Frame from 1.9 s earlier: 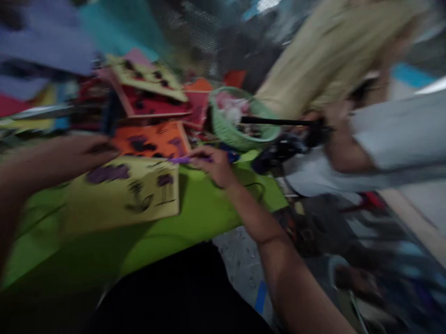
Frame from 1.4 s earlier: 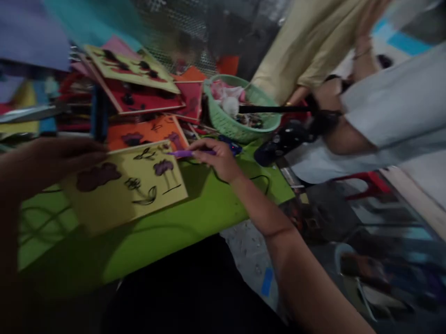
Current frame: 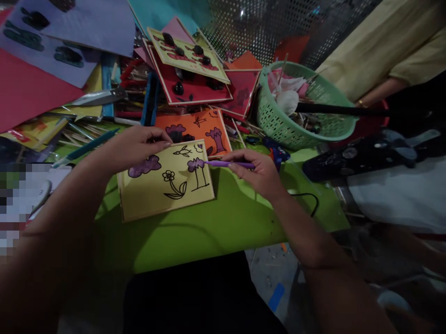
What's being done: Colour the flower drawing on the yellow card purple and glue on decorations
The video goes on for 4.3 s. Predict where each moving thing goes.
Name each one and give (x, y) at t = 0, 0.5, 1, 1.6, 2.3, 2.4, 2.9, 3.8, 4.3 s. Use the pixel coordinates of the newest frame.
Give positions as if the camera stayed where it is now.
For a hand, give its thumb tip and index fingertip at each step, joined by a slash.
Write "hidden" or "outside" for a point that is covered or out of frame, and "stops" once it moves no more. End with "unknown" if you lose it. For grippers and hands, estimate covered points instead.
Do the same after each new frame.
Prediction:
purple marker: (227, 164) (224, 170) (222, 172) stops
right hand: (225, 166)/(222, 162) (220, 172)/(216, 168) (218, 175)/(213, 172) stops

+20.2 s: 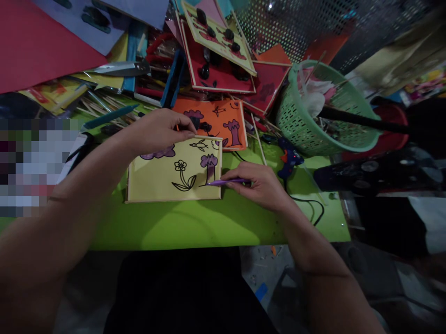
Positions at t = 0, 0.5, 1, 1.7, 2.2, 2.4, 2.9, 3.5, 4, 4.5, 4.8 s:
purple marker: (229, 183) (233, 176) (234, 176) (236, 175) (235, 174) (236, 173) (236, 176) (236, 175) (234, 177) (235, 174) (237, 172)
right hand: (225, 182)/(220, 180) (228, 178)/(222, 176) (229, 177)/(224, 176) (233, 174)/(226, 174) (233, 174)/(227, 174) (233, 174)/(227, 174) (232, 176)/(227, 176) (232, 175)/(227, 176) (230, 177)/(225, 176) (230, 177)/(224, 177) (233, 173)/(226, 172)

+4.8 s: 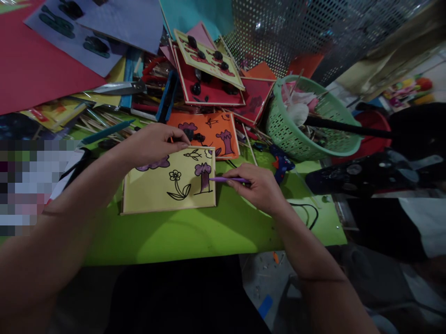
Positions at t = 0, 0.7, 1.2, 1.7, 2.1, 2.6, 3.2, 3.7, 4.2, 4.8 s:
purple marker: (231, 180) (229, 184) (228, 183) (229, 186) (229, 184) (229, 186) stops
right hand: (227, 181)/(220, 180) (227, 184)/(220, 185) (225, 185)/(220, 185) (227, 186)/(222, 188) (227, 184)/(222, 184) (227, 187)/(222, 188) stops

